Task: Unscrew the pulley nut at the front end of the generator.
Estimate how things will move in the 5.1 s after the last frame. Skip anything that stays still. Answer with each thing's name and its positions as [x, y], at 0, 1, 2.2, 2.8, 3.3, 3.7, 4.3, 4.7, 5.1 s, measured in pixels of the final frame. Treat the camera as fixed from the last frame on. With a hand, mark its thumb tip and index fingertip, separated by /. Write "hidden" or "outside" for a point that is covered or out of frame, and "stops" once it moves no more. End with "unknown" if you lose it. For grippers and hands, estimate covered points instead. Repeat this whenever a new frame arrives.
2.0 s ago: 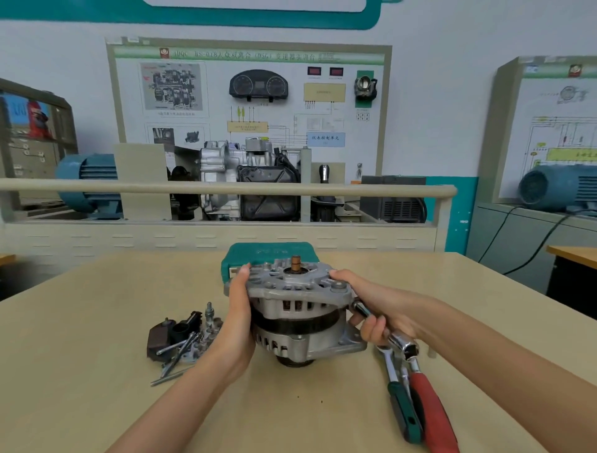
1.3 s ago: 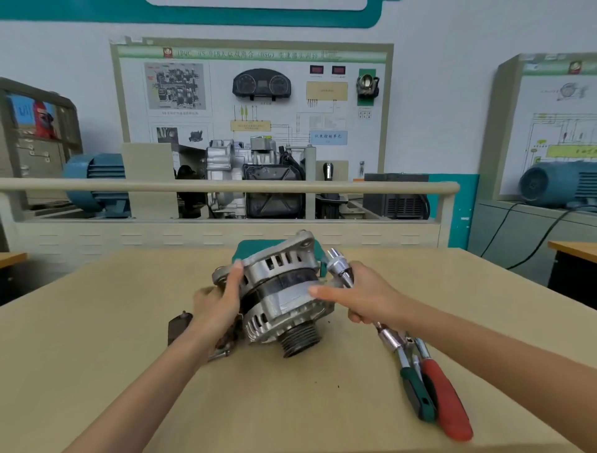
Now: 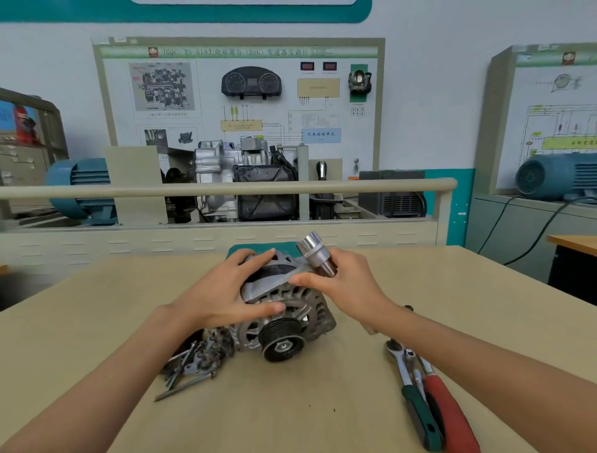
silver alternator with black pulley: [283, 304] [306, 293] stops
chrome socket with extension bar: [328, 269] [372, 305] [302, 372] [304, 372] [305, 355] [305, 373] stops
left hand: [281, 306]/[277, 246] [288, 275]/[269, 256] [312, 365]/[320, 390] [318, 366]/[314, 376] [308, 352]/[312, 359] [310, 348]/[319, 361] [316, 348]/[326, 360] [323, 348]/[328, 363] [307, 349]/[333, 360]
right hand: [287, 277]/[312, 276] [355, 260]/[352, 291] [311, 330]/[297, 338] [298, 303]/[296, 336] [298, 303]/[291, 325] [303, 304]/[293, 328] [308, 303]/[287, 327] stops

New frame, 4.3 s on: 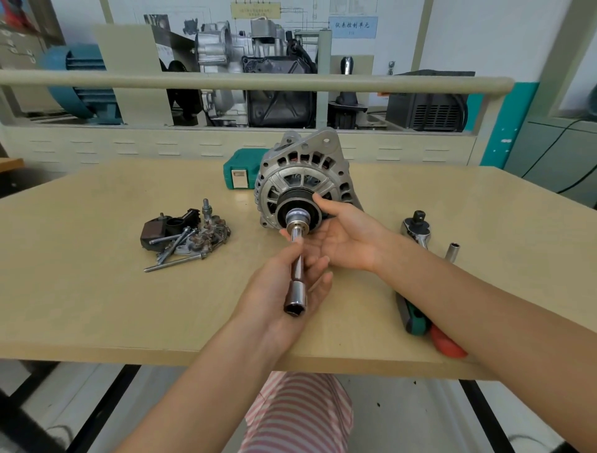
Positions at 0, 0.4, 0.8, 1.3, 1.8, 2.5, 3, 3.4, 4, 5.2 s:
left hand: [309, 236]/[318, 248] [316, 235]/[319, 250] [299, 237]/[325, 248] [304, 247]/[326, 253] [300, 241]/[321, 250] [299, 242]/[327, 248] [320, 268]/[313, 263] [318, 260]/[312, 252] [300, 251]/[329, 255] [304, 250]/[322, 257]

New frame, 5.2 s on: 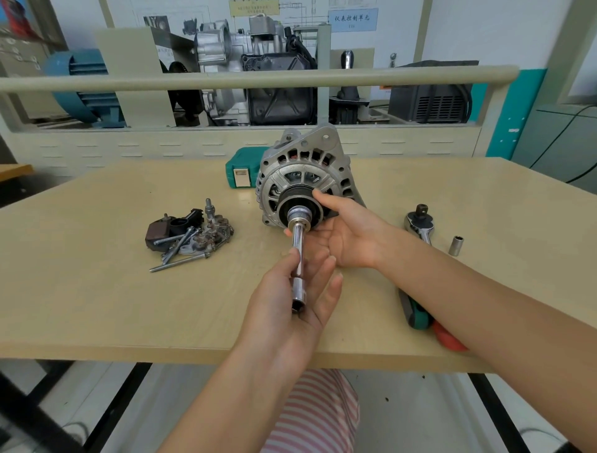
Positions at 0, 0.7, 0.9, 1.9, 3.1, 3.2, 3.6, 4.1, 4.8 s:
left hand: [305, 246]/[323, 253] [306, 241]/[324, 247] [300, 254]/[326, 253] [302, 243]/[322, 248] [312, 241]/[314, 242] [307, 240]/[315, 240] [308, 244]/[332, 236] [301, 239]/[326, 243] [310, 239]/[341, 238]

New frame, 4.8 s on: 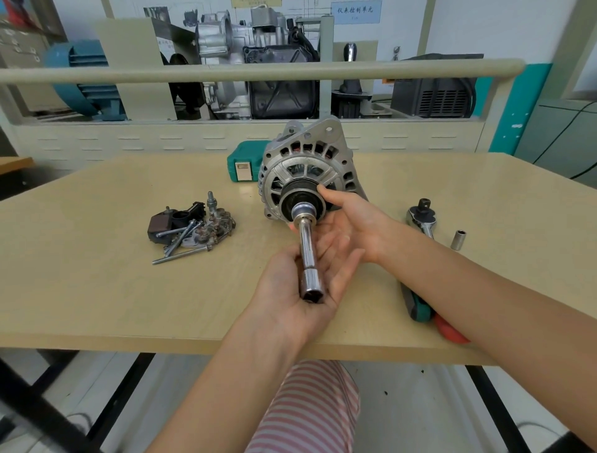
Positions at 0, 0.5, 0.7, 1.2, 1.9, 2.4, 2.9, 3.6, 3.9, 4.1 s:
chrome socket with extension bar: [308, 250] [296, 253] stops
left hand: [313, 231]/[344, 231] [308, 233]/[323, 236] [302, 236]/[334, 239] [321, 241]/[321, 243] [300, 244]/[323, 247] [312, 242]/[316, 247] [306, 241]/[329, 244] [316, 238]/[322, 251] [307, 238]/[336, 244] [306, 236]/[329, 246]

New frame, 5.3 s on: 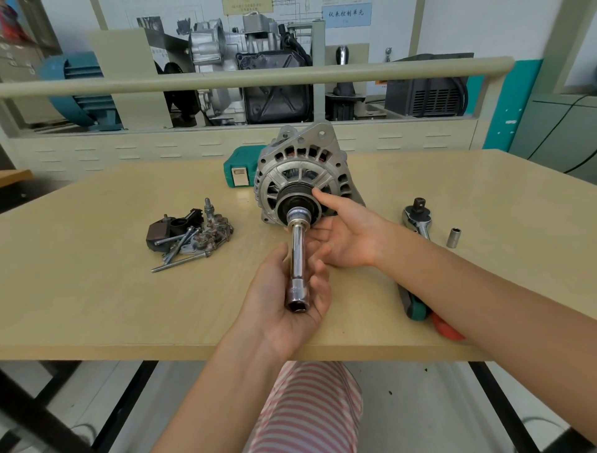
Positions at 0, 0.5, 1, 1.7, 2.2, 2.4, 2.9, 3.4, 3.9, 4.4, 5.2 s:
left hand: [301, 239]/[326, 244] [302, 241]/[328, 244] [318, 242]/[324, 251] [311, 238]/[328, 244] [320, 243]/[327, 242] [310, 240]/[327, 240] [316, 242]/[327, 245] [307, 241]/[330, 244] [302, 243]/[330, 244] [315, 246]/[317, 249] [310, 242]/[340, 241]

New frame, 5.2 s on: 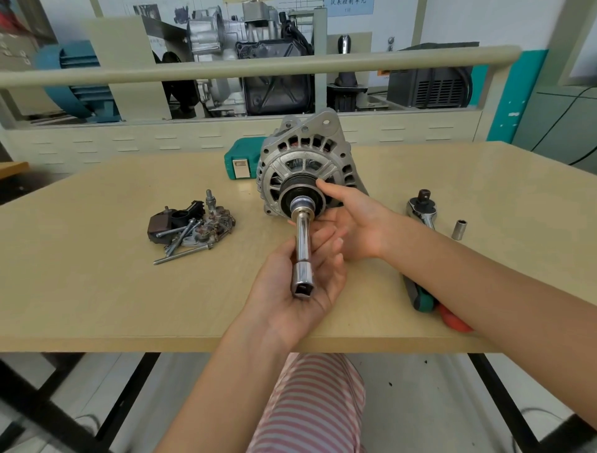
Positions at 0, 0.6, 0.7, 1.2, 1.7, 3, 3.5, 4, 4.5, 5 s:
left hand: [314, 234]/[345, 233] [313, 231]/[340, 233] [313, 231]/[342, 230] [308, 226]/[335, 231] [319, 231]/[328, 238] [310, 227]/[334, 230] [324, 226]/[331, 233] [323, 226]/[330, 233] [307, 228]/[336, 227] [310, 231]/[338, 232]

